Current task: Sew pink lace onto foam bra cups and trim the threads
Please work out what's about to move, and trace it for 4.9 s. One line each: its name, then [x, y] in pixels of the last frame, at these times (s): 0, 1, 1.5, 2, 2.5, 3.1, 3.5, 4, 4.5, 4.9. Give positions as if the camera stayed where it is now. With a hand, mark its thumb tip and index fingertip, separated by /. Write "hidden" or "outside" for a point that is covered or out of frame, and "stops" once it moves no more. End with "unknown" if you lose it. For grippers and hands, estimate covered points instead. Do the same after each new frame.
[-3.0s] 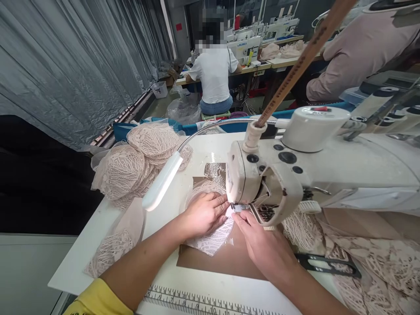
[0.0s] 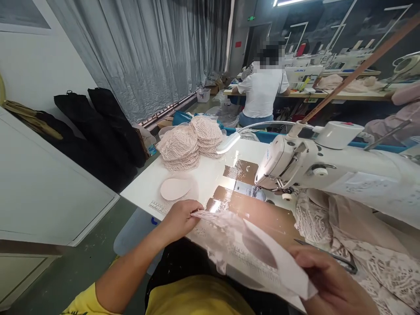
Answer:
pink foam bra cup with lace and mesh: [253, 249] [243, 262] [249, 251] [259, 249] [244, 266] [245, 263] [247, 261] [242, 257] [247, 254] [227, 208]
left hand: [205, 218]/[211, 218] [219, 253]/[226, 252] [215, 222]/[233, 225] [224, 281]/[216, 284] [241, 267]/[230, 260] [247, 239]/[239, 249] [251, 240]/[238, 248] [248, 236]/[237, 244] [257, 236]/[242, 241] [224, 181]/[217, 189]
right hand: [285, 262]/[290, 261] [259, 246]/[264, 240] [269, 243]/[261, 235] [288, 241]/[282, 235] [247, 249]/[248, 263] [252, 238]/[255, 252] [255, 236]/[251, 246] [253, 236]/[251, 242] [255, 226]/[260, 241] [276, 216]/[270, 222]

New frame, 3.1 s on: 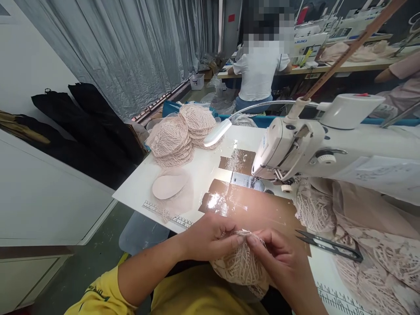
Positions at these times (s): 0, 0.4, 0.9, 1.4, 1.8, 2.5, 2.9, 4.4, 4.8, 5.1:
pink foam bra cup with lace and mesh: [241, 262] [243, 261] [238, 256] [242, 252] [221, 204] [229, 190] [231, 194] [227, 219] [228, 227] [230, 226]
left hand: [242, 239]/[234, 249] [246, 240]/[233, 249] [243, 235]/[232, 244] [252, 236]/[237, 240] [215, 176]/[209, 186] [253, 206]/[246, 210] [248, 197]/[250, 196] [234, 201]/[247, 197] [236, 202]/[237, 202] [240, 207]/[233, 200]
right hand: [248, 237]/[252, 250] [250, 235]/[247, 245] [249, 234]/[247, 240] [251, 224]/[257, 238] [273, 211]/[267, 216] [267, 209]/[251, 203] [271, 206]/[252, 195] [263, 206]/[248, 200] [259, 213]/[246, 213] [261, 213]/[246, 210]

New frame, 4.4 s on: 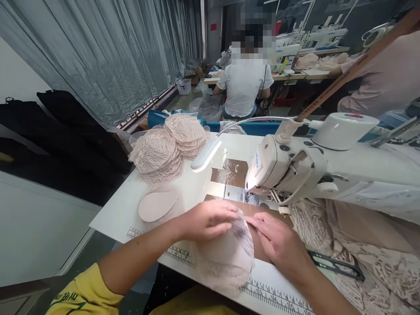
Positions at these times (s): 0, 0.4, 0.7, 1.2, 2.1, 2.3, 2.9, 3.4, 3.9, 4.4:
pink foam bra cup with lace and mesh: [223, 249] [225, 254] [226, 253] [225, 246] [232, 245] [230, 240] [221, 219] [216, 212] stops
left hand: [229, 226]/[243, 220] [231, 223]/[233, 223] [236, 229]/[227, 221] [227, 208]/[212, 200] [240, 223]/[245, 207] [240, 220]/[246, 203] [230, 212]/[244, 204] [237, 223]/[233, 225] [235, 228]/[236, 228] [237, 235]/[243, 232]
right hand: [260, 226]/[244, 219] [257, 234]/[243, 234] [258, 233]/[242, 230] [259, 234]/[242, 231] [262, 226]/[248, 214] [262, 223]/[249, 212] [264, 223]/[251, 214] [265, 225]/[253, 221] [261, 250]/[243, 236] [261, 251]/[244, 239]

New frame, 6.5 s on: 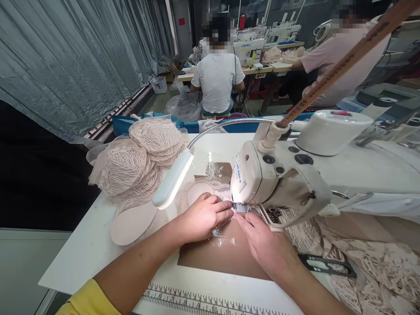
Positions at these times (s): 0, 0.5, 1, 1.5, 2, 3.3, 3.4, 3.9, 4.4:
pink foam bra cup with lace and mesh: [205, 199] [205, 196] [208, 221] [208, 225] [210, 218] [210, 210] [209, 209] [214, 213] [214, 211]
left hand: [221, 220]/[235, 212] [217, 214]/[232, 205] [218, 215]/[220, 209] [226, 229]/[235, 216] [228, 224]/[236, 211] [219, 216]/[218, 200] [219, 216]/[217, 200] [228, 223]/[225, 213] [226, 216]/[222, 205]
right hand: [255, 229]/[235, 213] [253, 223]/[236, 211] [252, 223]/[239, 213] [251, 225]/[236, 214] [253, 226]/[236, 213] [244, 234]/[234, 231] [246, 229]/[235, 223] [253, 228]/[235, 219] [255, 228]/[236, 212]

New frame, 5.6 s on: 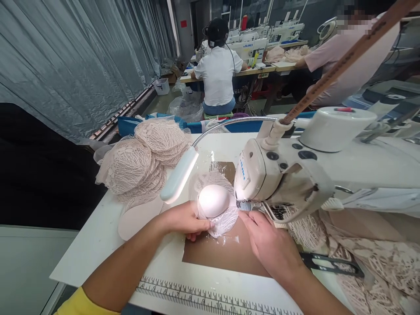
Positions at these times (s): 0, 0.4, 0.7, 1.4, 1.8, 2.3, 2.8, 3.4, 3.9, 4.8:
pink foam bra cup with lace and mesh: [214, 204] [213, 201] [212, 196] [211, 201] [210, 201] [212, 203] [211, 204] [210, 203] [212, 201] [209, 191]
left hand: [218, 228]/[207, 232] [212, 245]/[208, 253] [232, 222]/[236, 222] [232, 223]/[238, 215] [230, 223]/[238, 213] [233, 226]/[233, 219] [235, 229]/[237, 219] [233, 223]/[238, 215] [232, 233]/[237, 227] [224, 209]/[230, 201]

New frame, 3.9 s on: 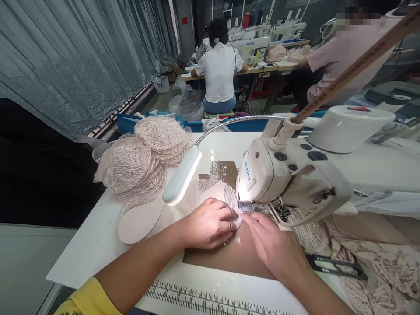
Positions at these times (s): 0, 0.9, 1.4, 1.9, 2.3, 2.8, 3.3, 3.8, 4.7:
pink foam bra cup with lace and mesh: [140, 221] [140, 221] [140, 221] [137, 235] [184, 296] [225, 258] [230, 264] [226, 252] [221, 237]
pink foam bra cup with lace and mesh: [213, 201] [210, 191] [196, 184] stops
left hand: [234, 234]/[238, 228] [226, 209]/[231, 201] [210, 194]/[215, 188] [136, 206]/[131, 210] [174, 271]/[171, 257] [216, 211]/[221, 209] [236, 237]/[242, 227] [238, 233]/[240, 210] [242, 229]/[237, 226]
right hand: [260, 226]/[241, 214] [255, 226]/[239, 214] [251, 229]/[239, 217] [250, 228]/[238, 218] [249, 227]/[239, 217] [246, 245]/[245, 254] [248, 234]/[240, 222] [249, 227]/[242, 213] [253, 229]/[243, 224]

